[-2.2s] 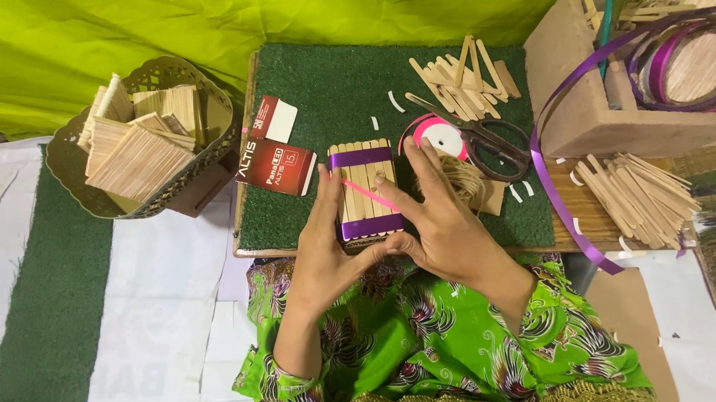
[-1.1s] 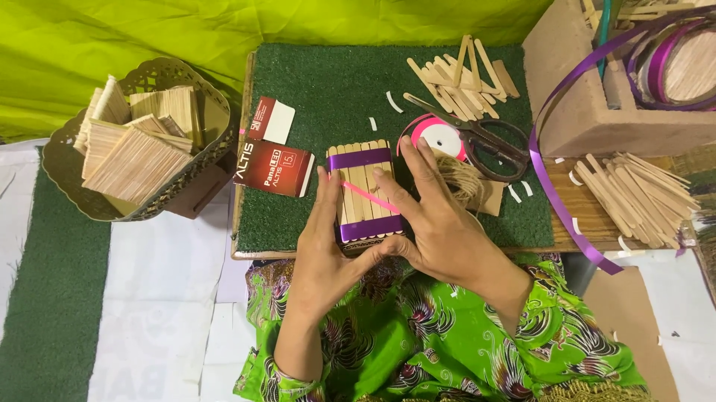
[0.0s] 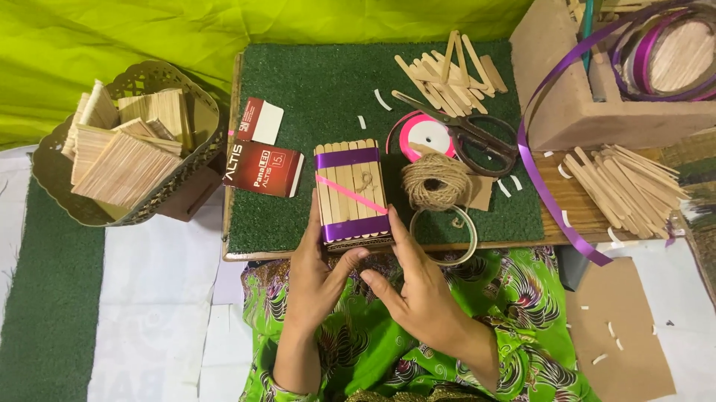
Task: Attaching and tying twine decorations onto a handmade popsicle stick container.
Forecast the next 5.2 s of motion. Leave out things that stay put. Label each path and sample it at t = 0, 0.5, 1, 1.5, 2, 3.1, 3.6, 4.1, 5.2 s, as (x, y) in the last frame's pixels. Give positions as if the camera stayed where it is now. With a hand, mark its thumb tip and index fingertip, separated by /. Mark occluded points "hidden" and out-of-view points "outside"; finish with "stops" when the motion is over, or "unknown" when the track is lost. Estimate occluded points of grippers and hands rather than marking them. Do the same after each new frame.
ball of jute twine: (435, 182) (435, 182) (432, 185) (436, 183) (448, 185) (430, 224) (432, 234) stops
thin white tape roll: (443, 233) (443, 233) (443, 233) (445, 237) (457, 264) (463, 300) (461, 299) stops
dark-handled scissors: (460, 130) (460, 130) (460, 130) (460, 130) (460, 130) (460, 130) (464, 126) (464, 123) (458, 93)
left hand: (367, 255)/(321, 192) (370, 260)/(315, 196) (410, 296)/(413, 280) (435, 262)/(437, 247) (442, 288)/(447, 277) (436, 329)/(446, 326) (434, 331)/(445, 325) (431, 328)/(442, 325) (429, 328)/(437, 326)
right hand: (368, 276)/(389, 210) (409, 256)/(430, 204) (445, 216)/(444, 170) (456, 206)/(453, 187) (470, 204)/(473, 188) (453, 248)/(446, 218) (470, 159)/(468, 120) (451, 160)/(459, 115) (444, 115)/(445, 99)

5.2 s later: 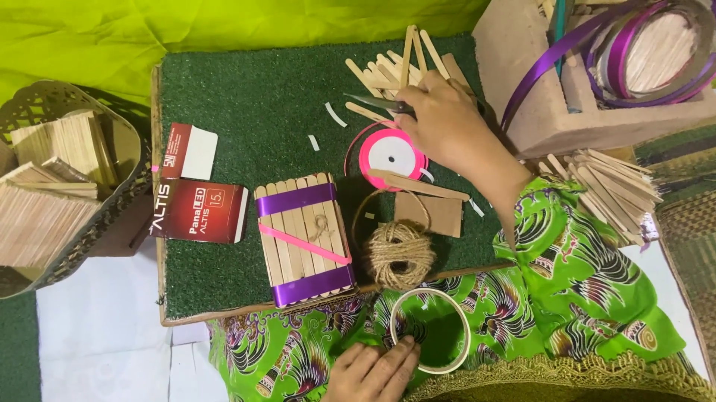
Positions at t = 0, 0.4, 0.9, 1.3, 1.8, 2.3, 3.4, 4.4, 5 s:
dark-handled scissors: (412, 109) (427, 106) (427, 106) (427, 106) (427, 106) (421, 120) (419, 104) stops
pink ribbon spool: (392, 159) (392, 159) (392, 162) (374, 119) (366, 125) stops
pair of popsicle sticks: (418, 185) (418, 185) (418, 185) (418, 185) (418, 185) (418, 185) (418, 185) (416, 193) (414, 168)
right hand: (401, 116)/(401, 96) (391, 153)/(367, 125) (396, 167)/(381, 132) (384, 97)/(378, 85) (386, 103)/(376, 82) (441, 142)/(428, 110) (434, 122)/(428, 92) (438, 196)/(429, 185) (436, 173)/(426, 163)

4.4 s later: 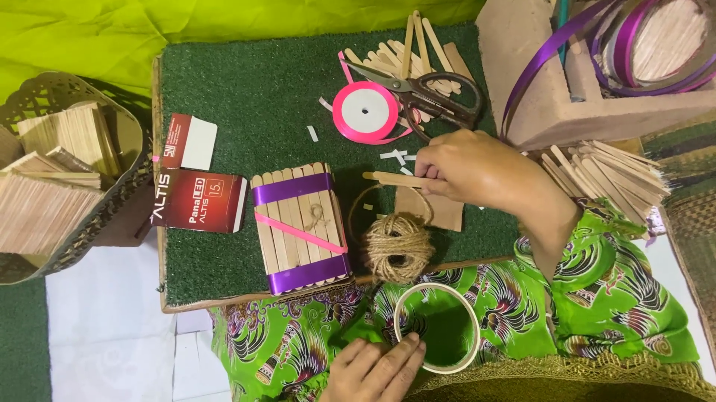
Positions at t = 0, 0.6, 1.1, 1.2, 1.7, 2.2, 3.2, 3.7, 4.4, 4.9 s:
ball of jute twine: (397, 247) (397, 247) (397, 247) (397, 247) (397, 247) (397, 247) (415, 193) (439, 149) (452, 222) (482, 299)
thin white tape roll: (436, 328) (437, 329) (437, 329) (437, 329) (436, 328) (436, 330) (439, 326) (435, 236) (413, 211) (413, 219)
pair of popsicle sticks: (409, 181) (408, 154) (405, 154) (403, 151) (405, 160) (397, 158) stops
left hand: (410, 352)/(421, 348) (412, 352)/(421, 348) (412, 353)/(420, 348) (412, 353)/(421, 349) (411, 353)/(420, 348) (412, 352)/(419, 348) (414, 352)/(422, 346) (414, 266)/(419, 250) (404, 263)/(406, 238) (425, 312)/(393, 291)
right hand: (436, 189)/(428, 178) (434, 166)/(424, 156) (429, 165)/(410, 159) (427, 158)/(409, 160) (430, 161)/(416, 145) (419, 187)/(420, 184) (442, 185)/(412, 151) (464, 160)/(449, 100) (479, 228)/(453, 166) (505, 296)/(458, 242)

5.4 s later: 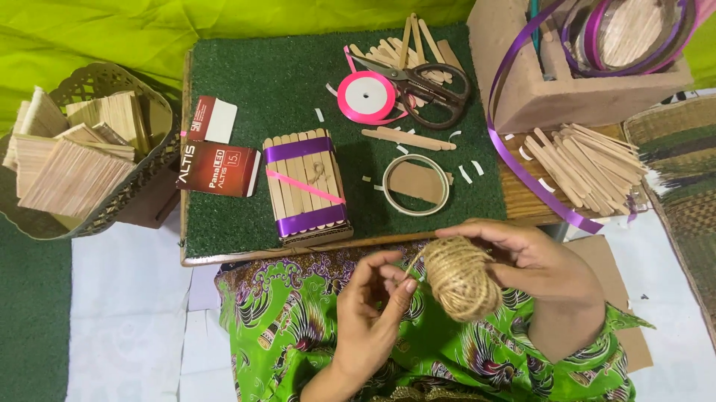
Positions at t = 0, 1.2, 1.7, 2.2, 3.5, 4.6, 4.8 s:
ball of jute twine: (460, 278) (445, 290) (440, 293) (429, 299) (385, 289) stops
left hand: (415, 289)/(402, 258) (417, 320)/(405, 287) (415, 321)/(399, 283) (399, 323)/(386, 288) (354, 291)/(369, 273) (357, 293)/(363, 272) (362, 295)/(371, 269)
right hand: (480, 274)/(440, 234) (464, 306)/(457, 248) (462, 313)/(458, 257) (443, 324)/(446, 264) (460, 282)/(441, 261) (469, 253)/(454, 240) (465, 256)/(454, 246)

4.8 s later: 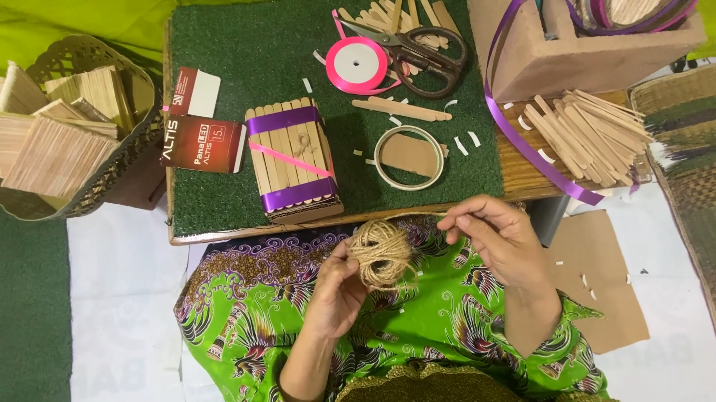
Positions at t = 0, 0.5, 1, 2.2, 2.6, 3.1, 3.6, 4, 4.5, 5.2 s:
ball of jute twine: (380, 254) (395, 252) (401, 252) (407, 272) (412, 260) (423, 159) (410, 136) (414, 129) (413, 128) (416, 107)
left hand: (358, 265)/(368, 240) (379, 272)/(378, 224) (394, 268)/(384, 235) (398, 276)/(407, 238) (399, 265)/(393, 223) (409, 233)/(380, 183) (414, 190)/(395, 151) (425, 162)/(404, 129) (432, 151)/(415, 108) (436, 144)/(391, 91)
right hand: (464, 222)/(453, 213) (433, 246)/(421, 217) (427, 270)/(416, 222) (444, 230)/(428, 222) (432, 278)/(414, 223) (442, 181)/(448, 129) (444, 125)/(431, 106) (462, 120)/(449, 119) (458, 117)/(448, 125) (519, 108)/(524, 96)

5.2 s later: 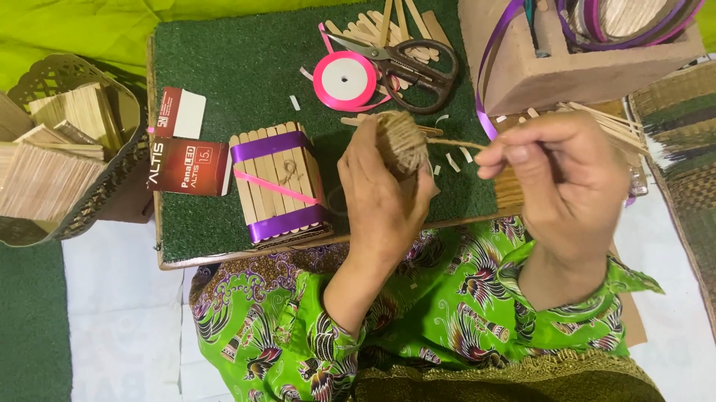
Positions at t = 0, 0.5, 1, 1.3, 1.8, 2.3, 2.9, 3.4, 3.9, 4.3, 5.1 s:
ball of jute twine: (399, 142) (405, 147) (417, 150) (417, 150) (417, 150) (417, 150) (409, 151) (419, 121) (400, 119) (387, 121) (392, 127)
left hand: (424, 168)/(374, 120) (418, 184)/(405, 117) (444, 210)/(432, 157) (436, 199)/(437, 195) (417, 200)/(420, 191) (410, 196)/(414, 185) (401, 203)/(407, 192) (386, 217)/(389, 206) (393, 243)/(398, 231) (406, 248)/(410, 235) (408, 231)/(411, 220)
right hand: (508, 143)/(513, 132) (539, 192)/(531, 167) (446, 187)/(446, 182) (446, 182)/(443, 182) (442, 179)/(435, 177) (443, 188)/(435, 185) (428, 190)/(417, 153) (426, 157)/(442, 119) (407, 152)/(416, 119) (393, 151)/(397, 113) (428, 88)/(412, 68)

